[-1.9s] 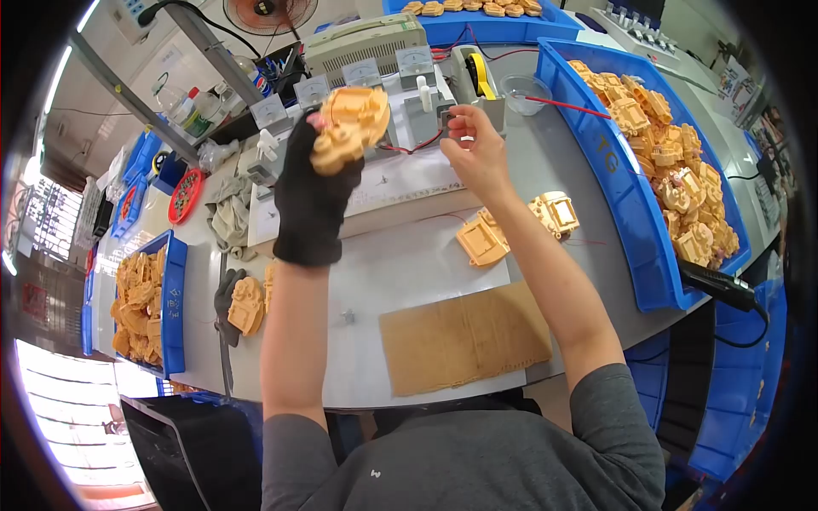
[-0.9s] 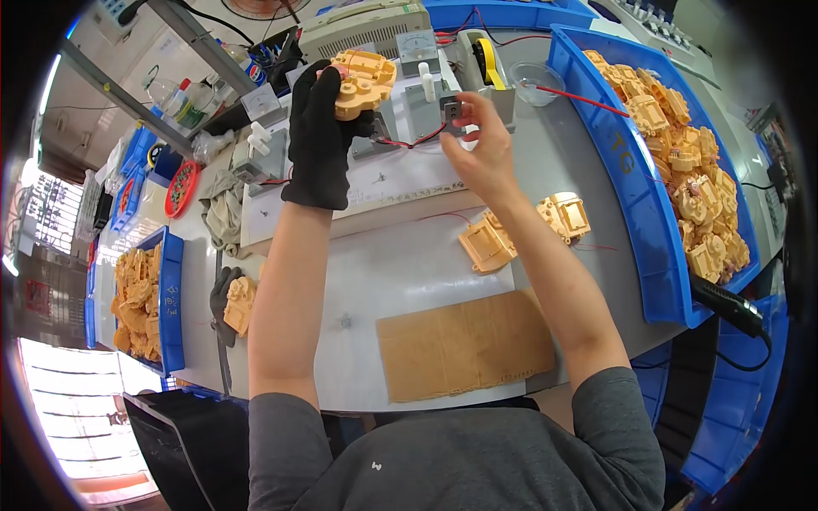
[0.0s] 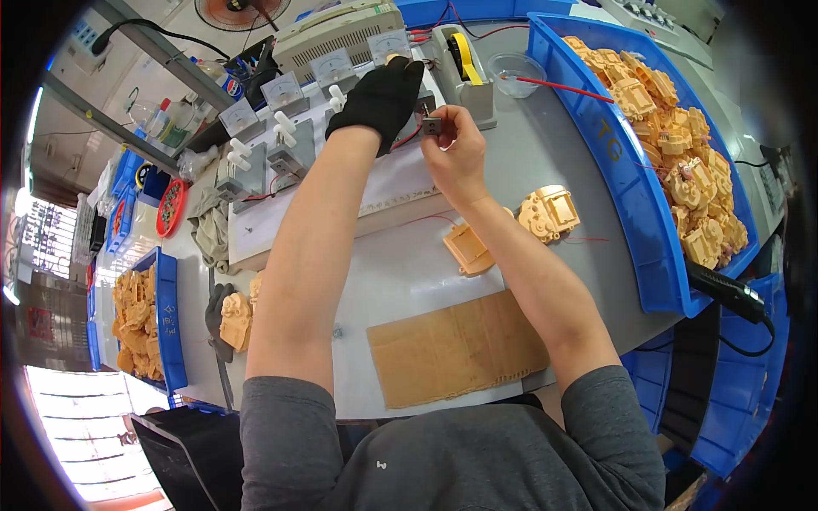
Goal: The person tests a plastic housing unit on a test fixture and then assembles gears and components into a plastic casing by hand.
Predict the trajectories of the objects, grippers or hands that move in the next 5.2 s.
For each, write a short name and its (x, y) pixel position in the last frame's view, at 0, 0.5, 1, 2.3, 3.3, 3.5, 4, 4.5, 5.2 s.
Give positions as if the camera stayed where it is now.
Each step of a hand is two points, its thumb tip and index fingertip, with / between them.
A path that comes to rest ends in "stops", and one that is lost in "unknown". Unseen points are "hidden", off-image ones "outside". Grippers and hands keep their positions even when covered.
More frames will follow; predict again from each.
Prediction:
left hand: (412, 85)/(409, 62) (321, 149)/(306, 123) (394, 384)/(389, 365) (404, 392)/(402, 374) (407, 394)/(402, 378) (408, 396)/(401, 382) stops
right hand: (427, 134)/(432, 117) (436, 157)/(440, 129) (461, 185)/(476, 145) unknown

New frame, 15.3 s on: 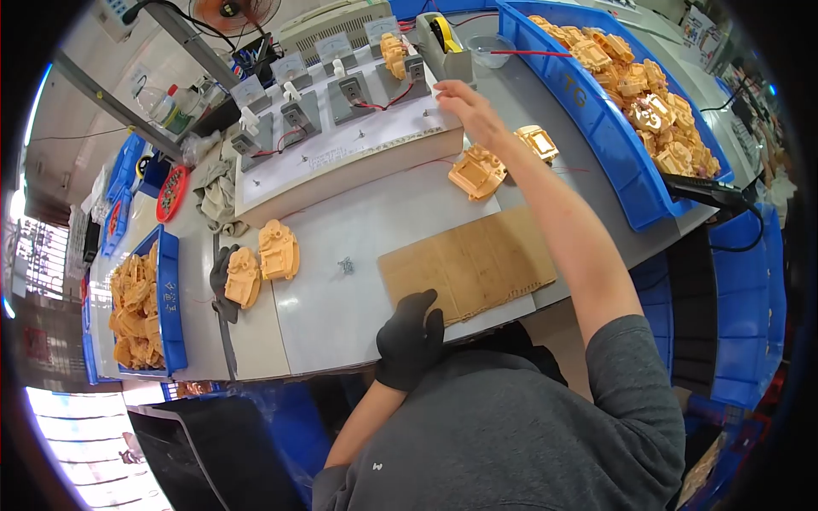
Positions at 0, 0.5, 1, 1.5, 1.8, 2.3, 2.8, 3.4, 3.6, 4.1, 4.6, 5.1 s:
peach plastic gearbox housing: (394, 56) (394, 56) (394, 56) (394, 56) (394, 56) (394, 56) (394, 56) (394, 56) (394, 56) (392, 51) (445, 47) (469, 154)
peach plastic gearbox housing: (477, 172) (476, 171) (492, 160) stops
left hand: (436, 312)/(431, 294) (436, 313)/(431, 295) (436, 314)/(431, 295) (435, 312)/(431, 296) (434, 314)/(429, 296) (433, 202)/(418, 164) (411, 123)/(387, 84) (419, 110)/(400, 74) (426, 104)/(408, 70) (421, 106)/(419, 77) (422, 104)/(403, 74) (450, 162)/(441, 128)
right hand: (442, 103)/(438, 92) (461, 187)/(458, 159) (477, 178)/(478, 154) (465, 162)/(464, 139) (458, 160)/(454, 138) (456, 115)/(454, 92) (440, 98)/(439, 82) (433, 108)/(432, 99) (435, 83)/(431, 72) (382, 62)/(391, 34) (460, 70)/(456, 18) (494, 180)/(478, 100)

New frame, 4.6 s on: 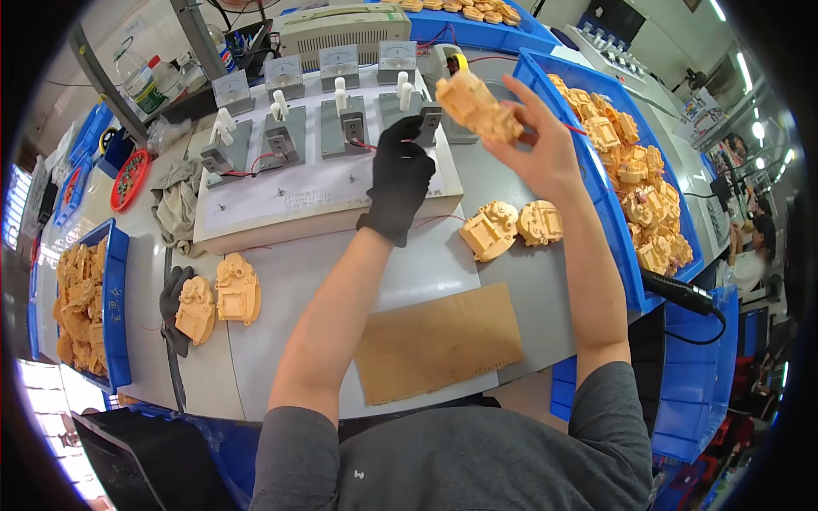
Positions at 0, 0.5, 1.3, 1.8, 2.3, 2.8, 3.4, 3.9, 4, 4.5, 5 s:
peach plastic gearbox housing: (479, 109) (480, 252) (450, 304) (444, 300) (504, 182) (517, 148) (513, 154) stops
peach plastic gearbox housing with yellow tab: (238, 289) (238, 289) (238, 289) (238, 289) (238, 289) (238, 289) (235, 281) (353, 323) (399, 330) (415, 330) (420, 331)
left hand: (428, 161)/(416, 120) (458, 256)/(457, 214) (425, 311)/(429, 288) (415, 327)/(418, 281) (429, 349)/(428, 322) (280, 337)/(248, 322) (262, 297)/(215, 270) (367, 338)/(316, 291) (406, 346)/(368, 298) (408, 360)/(370, 300) (409, 355)/(378, 304)
right hand: (488, 143)/(504, 80) (503, 291)/(507, 195) (475, 278)/(460, 293) (470, 278)/(454, 303) (522, 179)/(523, 170) (525, 145)/(523, 148) (490, 201)/(487, 178) (435, 328)/(431, 287) (434, 342)/(433, 294) (458, 350)/(458, 305) (443, 349)/(442, 304)

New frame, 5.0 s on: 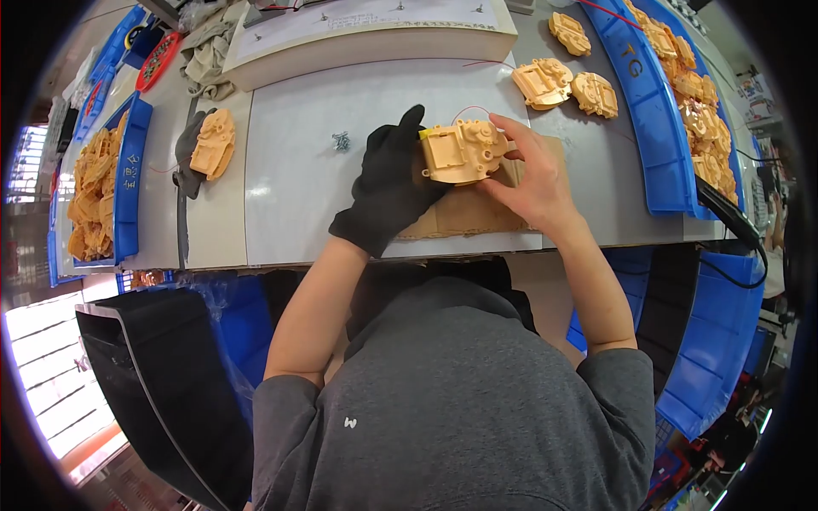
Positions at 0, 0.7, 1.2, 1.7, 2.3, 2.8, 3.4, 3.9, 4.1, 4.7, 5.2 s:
left hand: (448, 185)/(421, 113) (483, 185)/(502, 129) (486, 179)/(490, 131) (487, 179)/(483, 134) (492, 175)/(478, 124) (492, 172)/(484, 121) (486, 173)/(486, 117) (486, 173)/(485, 122) (485, 177)/(488, 116) (478, 169)/(486, 110) (453, 190)/(429, 100)
right hand: (489, 179)/(494, 119) (500, 171)/(502, 146) (486, 152)/(493, 140) (488, 145)/(490, 137) (492, 173)/(494, 131) (472, 177)/(488, 121) (466, 178)/(487, 126) (469, 176)/(490, 119) (468, 175)/(492, 121) (466, 175)/(491, 122) (477, 174)/(499, 129)

